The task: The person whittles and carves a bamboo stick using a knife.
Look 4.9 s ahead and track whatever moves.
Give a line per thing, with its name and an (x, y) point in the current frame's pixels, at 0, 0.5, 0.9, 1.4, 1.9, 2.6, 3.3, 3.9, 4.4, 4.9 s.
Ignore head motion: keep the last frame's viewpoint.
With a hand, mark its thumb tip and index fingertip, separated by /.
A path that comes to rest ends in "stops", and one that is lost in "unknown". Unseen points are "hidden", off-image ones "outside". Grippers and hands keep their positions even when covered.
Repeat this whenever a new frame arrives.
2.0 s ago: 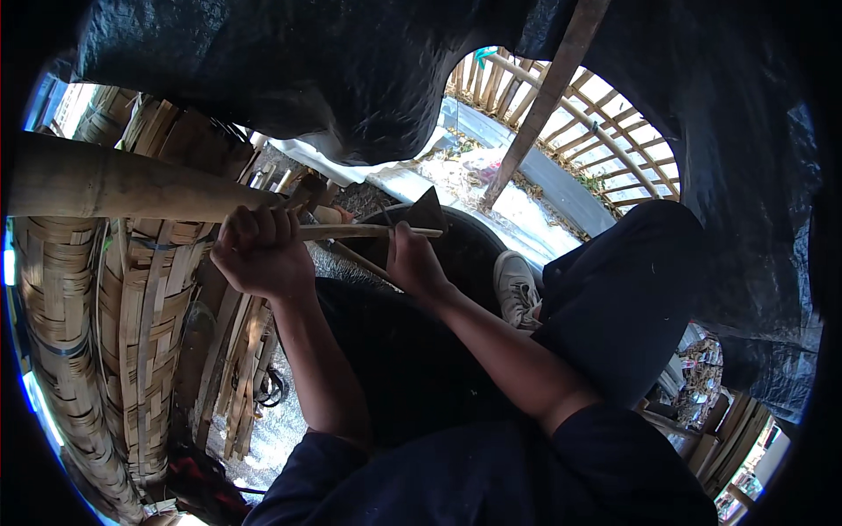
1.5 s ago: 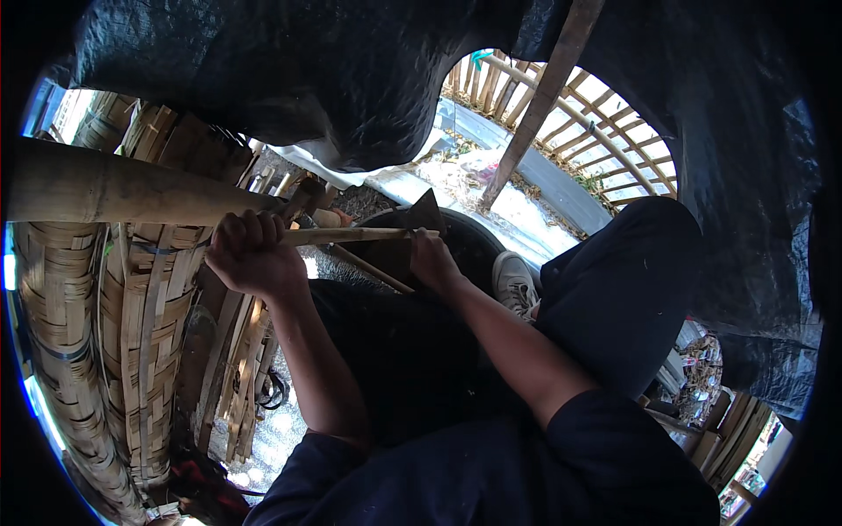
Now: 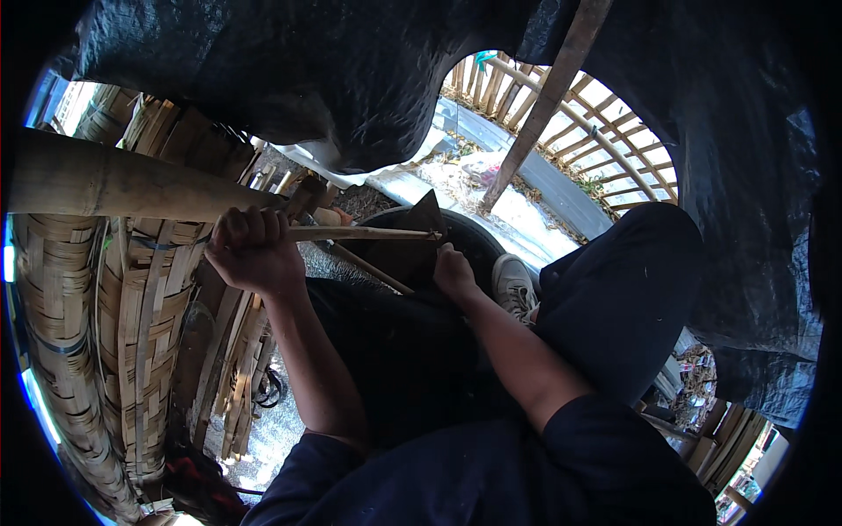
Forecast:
thin bamboo stick: (339, 233) (327, 241) (330, 239) (328, 238) (327, 241) (322, 243) (324, 238) (296, 242) (259, 268) (308, 245)
blue-handled knife: (439, 241) (403, 233) (417, 237) (422, 239) (451, 251) (451, 247) (443, 246) (445, 246) (447, 245) (463, 237)
left hand: (211, 226)/(239, 245) (210, 236)/(239, 255) (214, 232)/(242, 251) (216, 232)/(242, 250) (204, 243)/(233, 263) (202, 240)/(227, 260) (214, 234)/(239, 252) (157, 287)/(187, 299) (117, 384)/(142, 399) (195, 237)/(218, 258)
right hand: (433, 249)/(436, 250) (403, 247)/(408, 247) (417, 249)/(423, 251) (424, 249)/(427, 256) (451, 260)/(455, 265) (451, 252)/(452, 262) (442, 255)/(446, 261) (443, 254)/(448, 260) (444, 254)/(449, 260) (462, 242)/(464, 251)

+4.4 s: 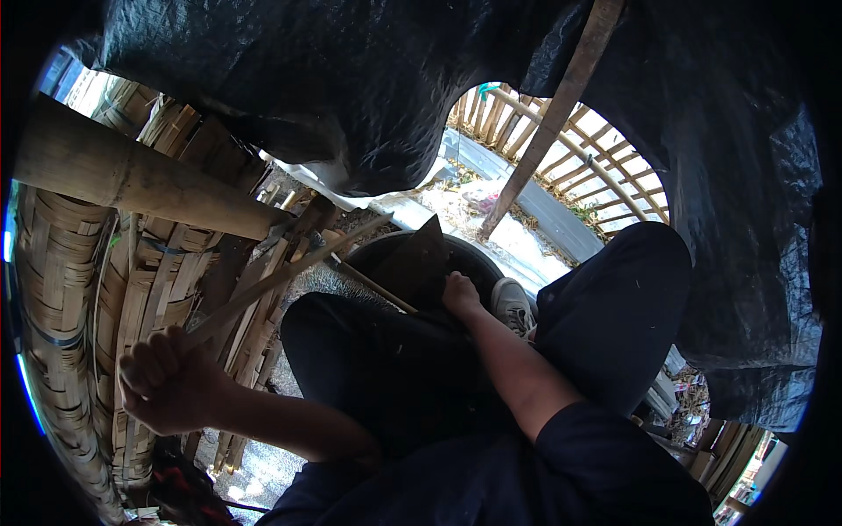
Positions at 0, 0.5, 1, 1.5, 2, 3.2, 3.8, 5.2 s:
thin bamboo stick: (283, 274) (330, 256) (328, 250) (323, 254) (305, 267) (323, 254) (346, 243) (330, 249)
blue-handled knife: (450, 268) (466, 261) (407, 256) (439, 270) (443, 270) (452, 259) (358, 238) (408, 294)
left hand: (125, 376)/(150, 395) (219, 239)/(239, 262) (208, 238)/(236, 257) (202, 242)/(225, 262) (169, 277)/(189, 297) (196, 257)/(220, 278) (244, 237)/(269, 255) (229, 228)/(249, 245)
right hand: (447, 276)/(451, 283) (465, 265)/(466, 274) (414, 272)/(416, 264) (442, 284)/(441, 283) (444, 284)/(444, 282) (450, 263)/(452, 267) (365, 251)/(371, 248) (404, 346)/(421, 321)

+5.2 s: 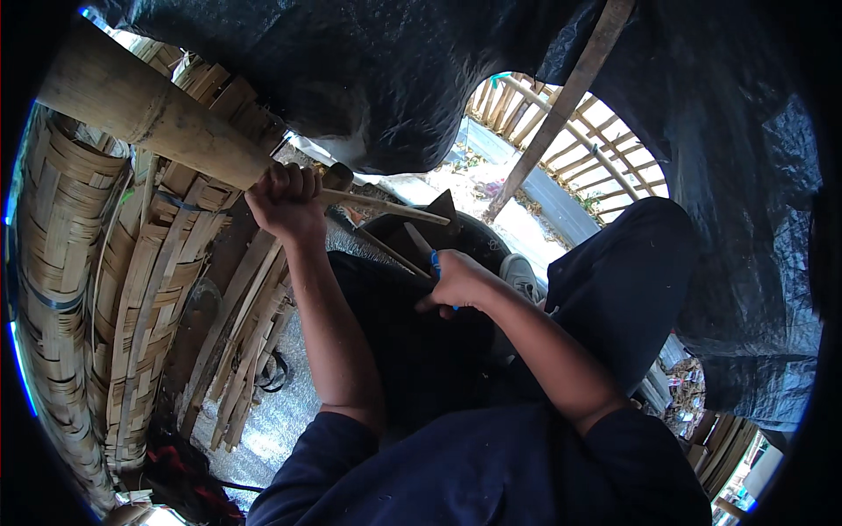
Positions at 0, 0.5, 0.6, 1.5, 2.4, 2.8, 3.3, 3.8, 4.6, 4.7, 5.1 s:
thin bamboo stick: (360, 201) (368, 198) (373, 197) (410, 189) (398, 195) (405, 193) (394, 196) (386, 197) stops
blue-handled knife: (429, 255) (482, 191) (496, 177) (418, 201) (412, 207) (426, 210) (409, 207) (402, 209) (434, 222) (406, 213) (424, 218)
left hand: (260, 175)/(279, 194) (265, 172)/(283, 192) (273, 168)/(292, 189) (314, 173)/(341, 197) (293, 179)/(312, 205) (301, 180)/(320, 205) (291, 178)/(311, 203) (284, 180)/(305, 206) (275, 174)/(298, 196) stops
right hand: (423, 306)/(440, 284) (460, 218)/(471, 211) (478, 187)/(482, 192) (418, 215)/(422, 221) (412, 218)/(416, 224) (425, 216)/(429, 226) (406, 224)/(409, 227) (403, 217)/(408, 228) (432, 234)/(434, 235) (411, 228)/(412, 228) (423, 236)/(425, 236)

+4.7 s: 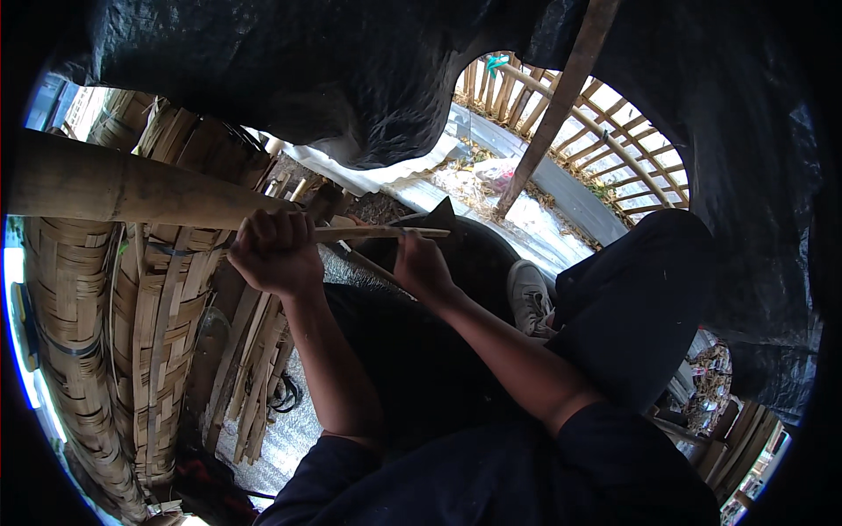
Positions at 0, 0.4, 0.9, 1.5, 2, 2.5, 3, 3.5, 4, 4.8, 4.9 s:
blue-handled knife: (401, 230) (424, 231) (398, 233) (393, 226) (432, 230) (427, 227) (385, 236) (363, 240) (371, 233) (406, 231) (398, 230)
right hand: (407, 246)/(409, 245) (424, 250)/(426, 249) (397, 242)/(399, 248) (394, 238)/(398, 244) (429, 240)/(432, 243) (428, 239)/(433, 246) (391, 254)/(398, 257) (372, 258)/(369, 256) (375, 250)/(379, 247) (404, 249)/(410, 253) (398, 239)/(402, 244)

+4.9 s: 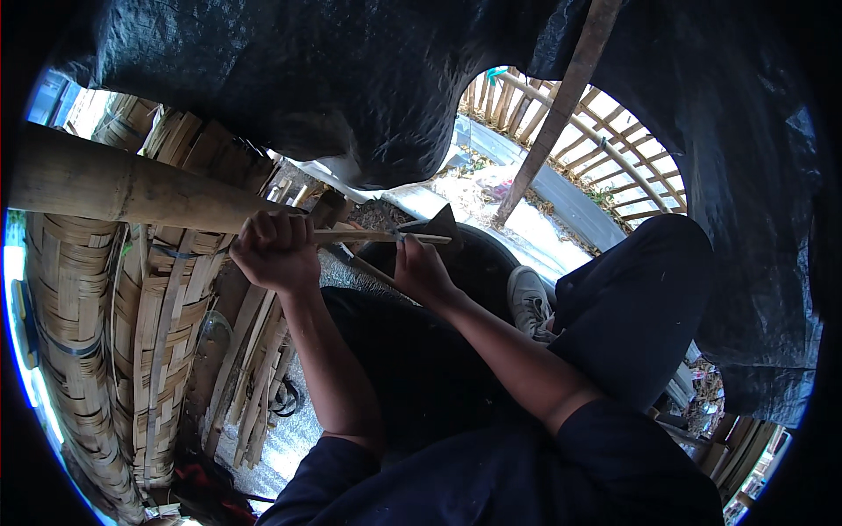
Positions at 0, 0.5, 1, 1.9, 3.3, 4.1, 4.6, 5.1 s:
blue-handled knife: (400, 237) (384, 241) (422, 236) (374, 234) (365, 234) (366, 242) (382, 235) (360, 241)
right hand: (400, 246)/(403, 251) (387, 253)/(387, 256) (420, 250)/(421, 245) (370, 247)/(375, 244) (372, 253)/(379, 249) (369, 249)/(378, 256) (390, 244)/(397, 251) (362, 253)/(370, 254)

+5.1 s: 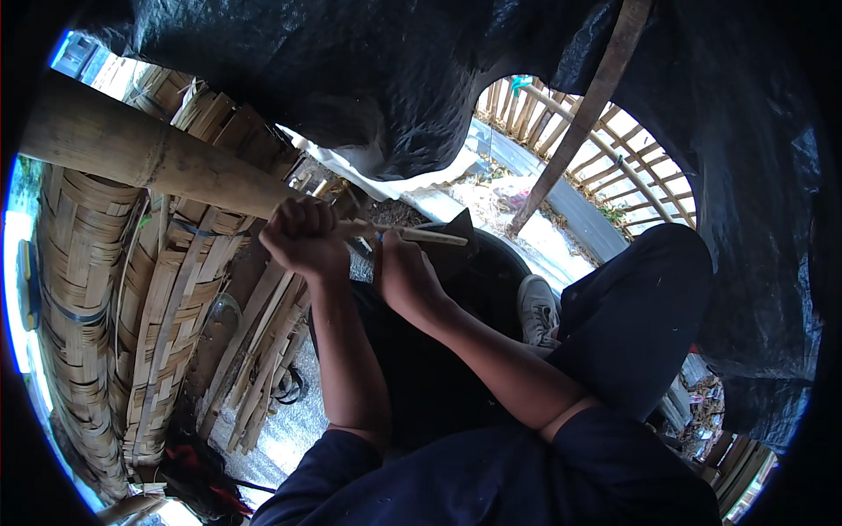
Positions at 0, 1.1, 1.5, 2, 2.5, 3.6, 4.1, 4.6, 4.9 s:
thin bamboo stick: (370, 230) (432, 314) (444, 238) (437, 229) (411, 235) (391, 228) (376, 228) stops
blue-handled knife: (380, 235) (432, 214) (432, 243) (419, 242) (416, 245) (449, 246) (392, 234) (374, 235) (368, 236)
left hand: (268, 214)/(292, 230) (405, 225)/(412, 254) (360, 234)/(376, 261) (331, 218)/(356, 243) (301, 222)/(325, 245) (276, 211)/(298, 234) (257, 212)/(281, 232) (269, 214)/(289, 234) (262, 216)/(284, 236)
right hand: (382, 247)/(389, 249) (450, 275)/(452, 265) (437, 265)/(440, 265) (425, 264)/(428, 254) (427, 264)/(431, 259) (438, 258)/(442, 254) (400, 253)/(405, 246) (397, 261)/(399, 255) (391, 264)/(394, 259)

